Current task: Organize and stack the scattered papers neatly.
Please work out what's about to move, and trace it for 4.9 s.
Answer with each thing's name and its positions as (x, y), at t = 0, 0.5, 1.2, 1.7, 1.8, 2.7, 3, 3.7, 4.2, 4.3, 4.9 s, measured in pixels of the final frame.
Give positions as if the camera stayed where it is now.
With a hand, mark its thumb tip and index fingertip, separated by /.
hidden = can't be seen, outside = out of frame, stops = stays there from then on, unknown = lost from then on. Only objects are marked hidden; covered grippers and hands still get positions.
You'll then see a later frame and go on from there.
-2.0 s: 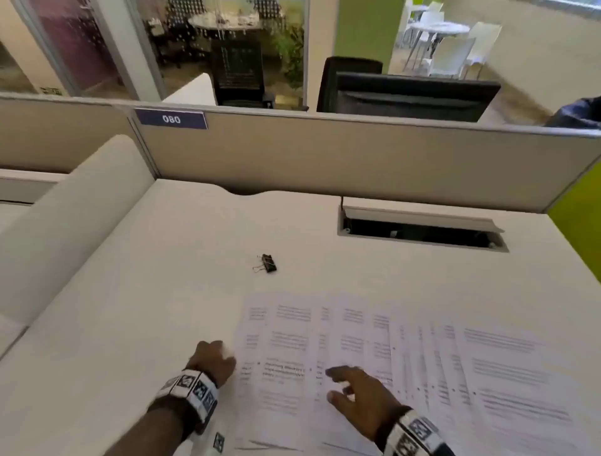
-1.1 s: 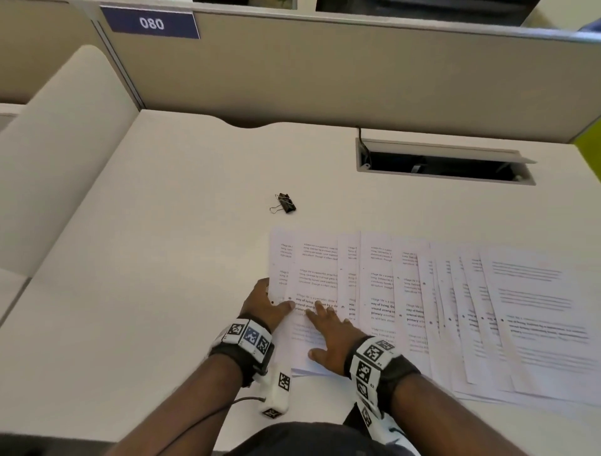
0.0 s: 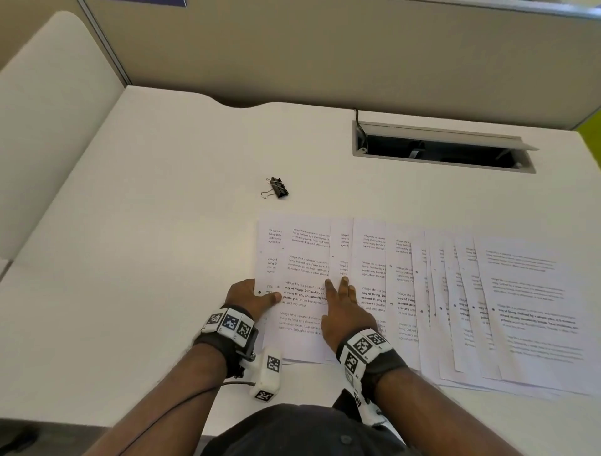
stack of printed white papers: (371, 299) (371, 298) (367, 296) (367, 294) (367, 294) (368, 292) (367, 292) (361, 292) stops
left hand: (280, 293)/(271, 288) (282, 295)/(276, 289) (276, 285)/(280, 288) (276, 279)/(281, 280) (280, 279)/(285, 279) (303, 291)/(312, 284) (292, 289)/(300, 281) (287, 288)/(293, 283) (283, 288)/(285, 281) stops
right hand: (329, 315)/(329, 278) (329, 320)/(329, 280) (289, 358)/(295, 288) (312, 353)/(304, 300) (308, 357)/(306, 296) (300, 306)/(315, 268) (320, 301)/(320, 269) (295, 304)/(300, 283) (331, 320)/(341, 281) (337, 320)/(343, 280) (327, 331)/(350, 283)

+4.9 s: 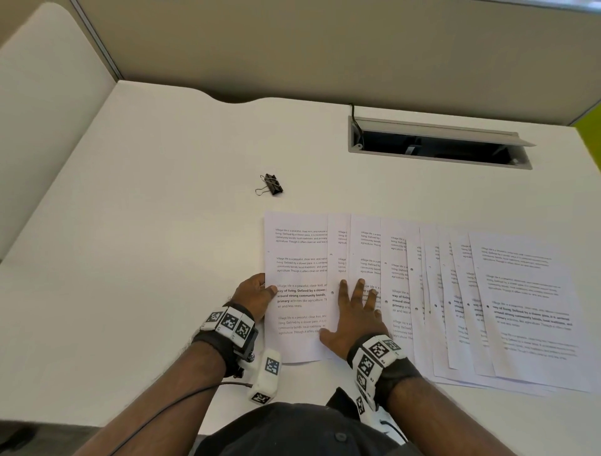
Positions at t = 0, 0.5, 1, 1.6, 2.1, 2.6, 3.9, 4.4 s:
stack of printed white papers: (355, 290) (354, 290) (351, 290) (352, 292) (358, 289) (376, 286) (370, 279) (356, 282)
left hand: (275, 287)/(277, 280) (275, 288)/(276, 280) (275, 289)/(279, 281) (279, 291)/(281, 284) (280, 293)/(270, 267) (320, 305)/(320, 294) (315, 281)/(316, 277) (294, 278)/(306, 289)
right hand: (321, 329)/(344, 281) (324, 328)/(345, 280) (354, 319)/(354, 274) (358, 316)/(361, 272) (371, 308)/(364, 274) (373, 295)/(361, 277) (351, 280)/(356, 245) (306, 301)/(302, 283)

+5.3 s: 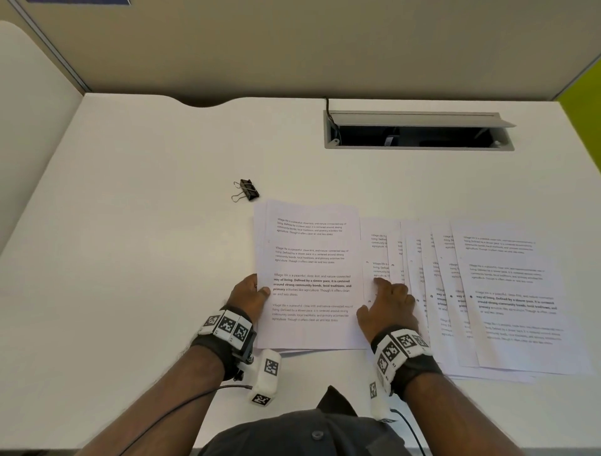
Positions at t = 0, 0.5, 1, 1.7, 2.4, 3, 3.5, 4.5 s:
left hand: (267, 289)/(269, 279) (271, 289)/(273, 280) (289, 299)/(293, 285) (295, 297)/(298, 289) (270, 290)/(271, 283) (283, 289)/(282, 280) (294, 296)/(297, 282) (309, 300)/(291, 281)
right hand: (365, 307)/(378, 281) (387, 300)/(385, 280) (339, 273)/(339, 260) (326, 290)/(324, 273) (404, 307)/(410, 283) (431, 274)/(429, 258) (338, 272)/(337, 268) (323, 323)/(330, 282)

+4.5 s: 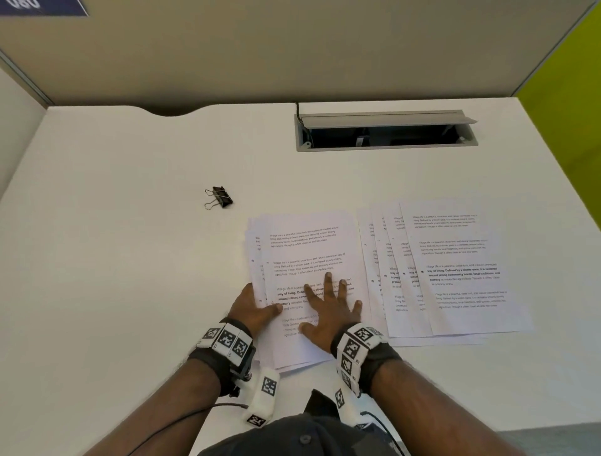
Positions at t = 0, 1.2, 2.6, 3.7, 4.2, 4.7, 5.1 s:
stack of printed white papers: (310, 285) (301, 282) (313, 280) (294, 281) stops
left hand: (285, 304)/(268, 285) (251, 288)/(253, 297) (266, 297)/(271, 288) (246, 307)/(247, 297) (254, 303)/(255, 293) (251, 301)/(251, 296) (254, 299)/(255, 293)
right hand: (300, 325)/(307, 284) (366, 293)/(384, 271) (282, 306)/(282, 282) (327, 296)/(342, 267) (331, 295)/(344, 269) (372, 289)/(389, 263) (397, 267)/(394, 238)

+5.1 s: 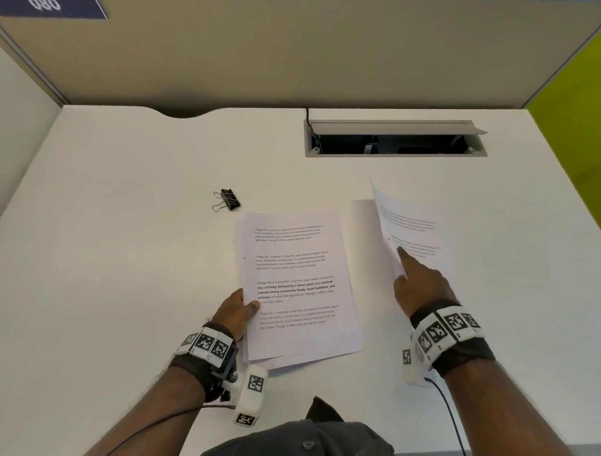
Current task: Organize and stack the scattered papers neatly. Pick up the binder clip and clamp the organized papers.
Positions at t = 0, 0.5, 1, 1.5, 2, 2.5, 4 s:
stack of printed white papers: (299, 286) (317, 283) (315, 286) (317, 284) (318, 264) (335, 254) (321, 251)
left hand: (258, 303)/(260, 297) (268, 298)/(276, 296) (270, 300)/(275, 297) (283, 306)/(285, 295) (309, 298)/(307, 280) (249, 239)/(244, 229) (241, 226)/(246, 193)
right hand: (403, 276)/(401, 247) (279, 320)/(289, 285) (353, 303)/(374, 271) (357, 296)/(367, 264) (357, 294)/(353, 280) (384, 284)/(383, 273) (407, 236)/(412, 201)

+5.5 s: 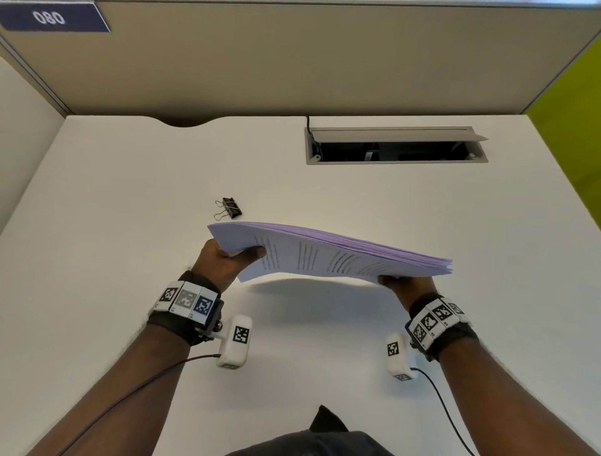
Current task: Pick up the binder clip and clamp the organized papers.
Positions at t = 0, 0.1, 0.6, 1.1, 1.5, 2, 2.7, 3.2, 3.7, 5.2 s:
stack of printed white papers: (327, 254) (326, 252) (323, 258) (335, 245) (337, 237) (332, 241) (307, 256) (277, 300) (260, 305) (259, 306)
black binder clip: (231, 208) (231, 208) (231, 208) (231, 208) (231, 208) (231, 208) (231, 208) (231, 208) (231, 208) (245, 214)
left hand: (265, 250)/(258, 237) (262, 250)/(258, 235) (267, 256)/(262, 247) (305, 195)/(300, 195) (290, 227)/(277, 204) (304, 236)/(302, 212) (261, 212)/(267, 205) (233, 271)/(239, 270) (221, 274)/(227, 275) (220, 273)/(228, 273)
right hand: (377, 278)/(382, 271) (377, 275)/(382, 268) (377, 271)/(383, 252) (361, 245)/(364, 248) (368, 244)/(367, 239) (362, 249)/(368, 229) (337, 236)/(338, 232) (306, 268)/(309, 269) (268, 215)/(266, 209) (243, 213)/(247, 195)

